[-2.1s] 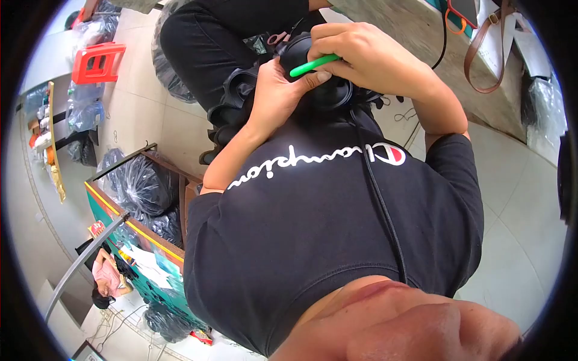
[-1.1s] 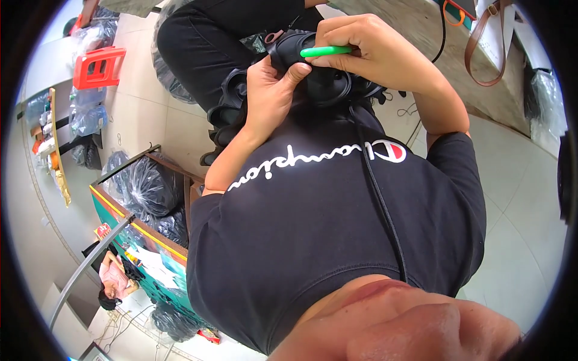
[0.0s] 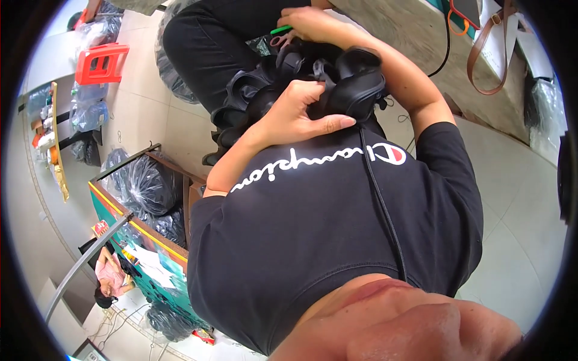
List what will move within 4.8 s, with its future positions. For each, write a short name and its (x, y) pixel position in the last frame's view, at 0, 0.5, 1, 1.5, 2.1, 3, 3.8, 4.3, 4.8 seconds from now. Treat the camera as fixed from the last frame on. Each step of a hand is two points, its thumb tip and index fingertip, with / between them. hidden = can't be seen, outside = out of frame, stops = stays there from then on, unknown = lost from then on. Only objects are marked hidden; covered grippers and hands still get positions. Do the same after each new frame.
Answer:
green-handled trimming tool: (282, 29) (322, 15) (343, 29) (382, 61) (469, 23) (473, 34) (369, 64) (365, 79) (409, 22)
black rubber mask skirt: (352, 88) (336, 73) (320, 59) (315, 57) (320, 52) (324, 73) (321, 72) (321, 74) (320, 80)
pink-handled scissors: (283, 41) (306, 19) hidden hidden hidden hidden hidden hidden hidden
left hand: (352, 124)/(341, 109) (304, 77)/(321, 61) (301, 62)/(312, 47) (305, 76)/(306, 58) (297, 71)/(302, 55) (284, 60)/(315, 39) (286, 62)/(298, 35) (340, 83)/(320, 53) (332, 97)/(329, 66)
right hand: (293, 32)/(282, 27) (326, 25)/(327, 17) outside (342, 66)/(340, 62) outside (467, 15)/(462, 9) (336, 60)/(341, 48) (337, 62)/(342, 53) (377, 4)/(386, 3)

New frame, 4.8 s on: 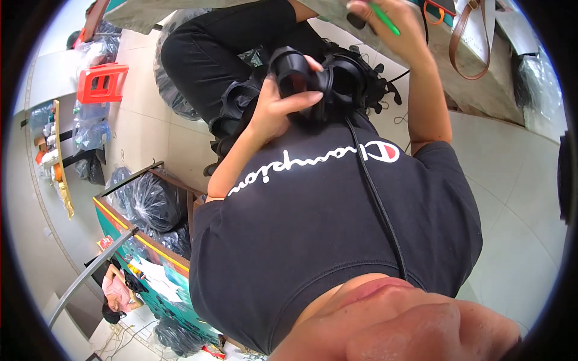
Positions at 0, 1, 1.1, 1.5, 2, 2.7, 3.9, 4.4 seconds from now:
green-handled trimming tool: (382, 16) hidden hidden hidden hidden (279, 48) (349, 63) (340, 38)
black rubber mask skirt: (305, 81) outside outside hidden hidden hidden hidden hidden
black rubber mask skirt: hidden hidden hidden (281, 86) (274, 80) (250, 101) (265, 43) (266, 47)
stack of black rubber mask skirts: (235, 116) outside outside outside outside hidden hidden hidden
left hand: (318, 95)/(313, 68) (242, 79)/(226, 67) (244, 85)/(231, 73) (273, 119)/(275, 96) (264, 102)/(264, 97) (233, 104)/(236, 100) (259, 79)/(268, 40) (278, 80)/(284, 52)

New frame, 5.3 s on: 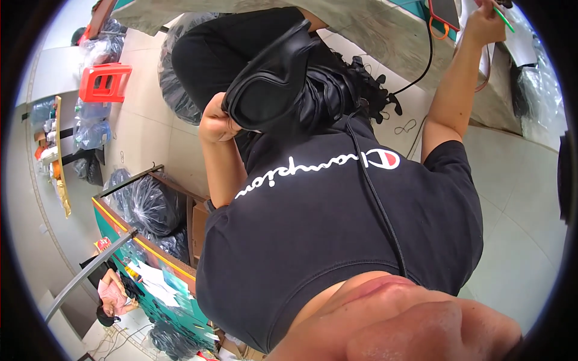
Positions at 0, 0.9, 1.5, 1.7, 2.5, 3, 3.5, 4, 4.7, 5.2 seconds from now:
green-handled trimming tool: (501, 16) (346, 32) (497, 41) (444, 22) (350, 56) (347, 36) (342, 9) (379, 20) (331, 55) (342, 66)
black rubber mask skirt: (269, 81) (307, 82) (260, 42) (269, 64) (272, 62) (305, 52) (311, 82) (292, 83) (287, 87) (292, 88)
left hand: (239, 127)/(246, 106) (289, 73)/(300, 70) (211, 67)/(211, 55) (231, 60)/(236, 46) (276, 76)/(273, 62) (277, 80)/(274, 63) (287, 71)/(301, 62) (262, 67)/(287, 55) (266, 70)/(280, 81) (269, 66)/(292, 66)
right hand: outside (312, 52)/(311, 48) (479, 17)/(478, 13) (421, 23)/(424, 23) (307, 68)/(307, 63) outside (325, 12)/(311, 17) (356, 29)/(349, 37) (309, 43)/(308, 36) (301, 65)/(326, 68)

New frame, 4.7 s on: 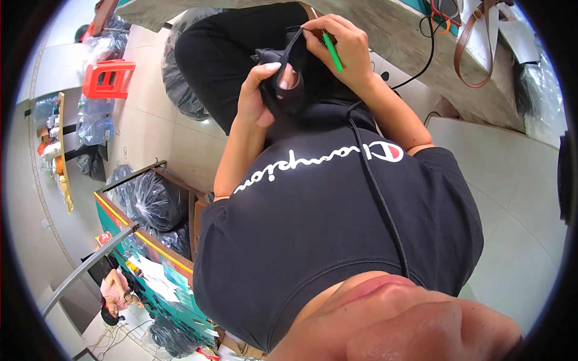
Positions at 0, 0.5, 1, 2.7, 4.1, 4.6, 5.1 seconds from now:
green-handled trimming tool: (331, 49) (341, 59) (341, 99) (338, 78) (352, 28) (403, 17) (387, 29)
black rubber mask skirt: (287, 79) (292, 81) (291, 80) (296, 67) (301, 89) (295, 80) (259, 58)
left hand: (266, 63)/(280, 74) (269, 60)/(292, 60) (267, 59)/(282, 58) (297, 66)/(294, 54) (280, 68)/(301, 61) (253, 74)/(279, 65) (218, 87)/(226, 48)
right hand: (308, 36)/(307, 30) (301, 58)/(325, 61) (304, 77)/(331, 85) (318, 63)/(318, 57) (331, 36)/(320, 38) (359, 9)/(361, 10) (376, 37)/(385, 39)

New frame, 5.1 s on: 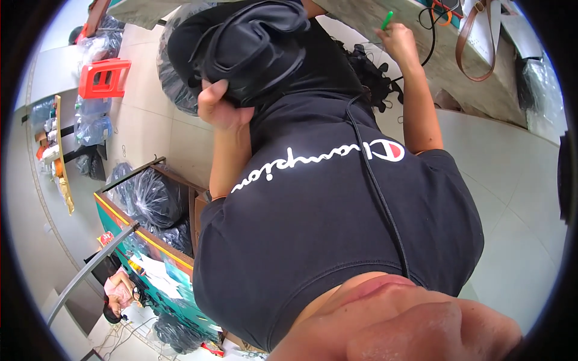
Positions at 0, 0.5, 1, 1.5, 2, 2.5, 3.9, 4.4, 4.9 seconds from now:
green-handled trimming tool: (387, 21) (348, 37) (348, 39) (453, 8) (447, 23) (368, 9) (459, 11) (434, 27) (424, 35)
black rubber mask skirt: (253, 52) (290, 51) (287, 47) (280, 53) (252, 46) (307, 55) (306, 55) (294, 74) (285, 68)
black rubber offcut: hidden hidden hidden hidden hidden hidden hidden (372, 30) (423, 64)
left hand: (212, 84)/(218, 44) (280, 65)/(269, 59) (278, 68)/(270, 57) (236, 71)/(228, 54) (219, 75)/(211, 53) (274, 61)/(292, 47) (269, 67)/(257, 34) (241, 52)/(261, 14) (251, 50)/(298, 73)
right hand: (376, 28)/(385, 31) (314, 44)/(309, 40) (313, 49)/(309, 44) outside (424, 24)/(418, 22) (355, 3)/(341, 7) outside (430, 20)/(418, 19) (411, 45)/(410, 43)

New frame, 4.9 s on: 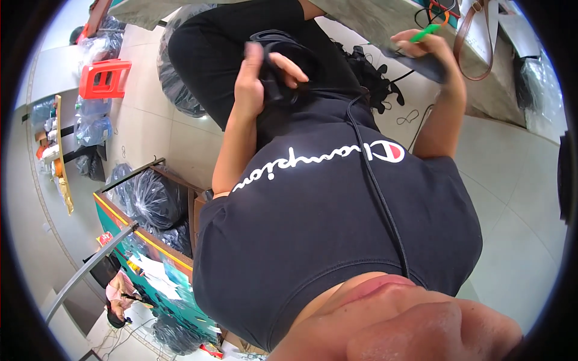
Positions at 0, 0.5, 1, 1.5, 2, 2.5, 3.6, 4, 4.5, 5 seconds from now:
green-handled trimming tool: (422, 34) (353, 15) (351, 48) (346, 90) (512, 65) (357, 24) (424, 4) (382, 26) (343, 56) (427, 11)
black rubber mask skirt: (284, 68) (298, 50) (278, 52) (277, 55) (246, 46) (297, 72) (257, 45) (258, 46) (265, 44) (296, 42)
left hand: (250, 49)/(297, 72) (279, 64)/(290, 36) (262, 53)/(271, 38) (270, 53)/(276, 46) (185, 61)/(199, 35) (249, 51)/(265, 40) (205, 65)/(218, 35) (216, 60)/(210, 34) (262, 60)/(248, 35) (262, 54)/(261, 29)
right hand: (409, 45)/(408, 43) (339, 21)/(325, 27) (316, 49)/(313, 46) (311, 56)/(309, 48) (501, 39)/(497, 34) (329, 36)/(321, 32) (406, 6)/(404, 5) (366, 34)/(368, 35) (303, 61)/(303, 53) outside

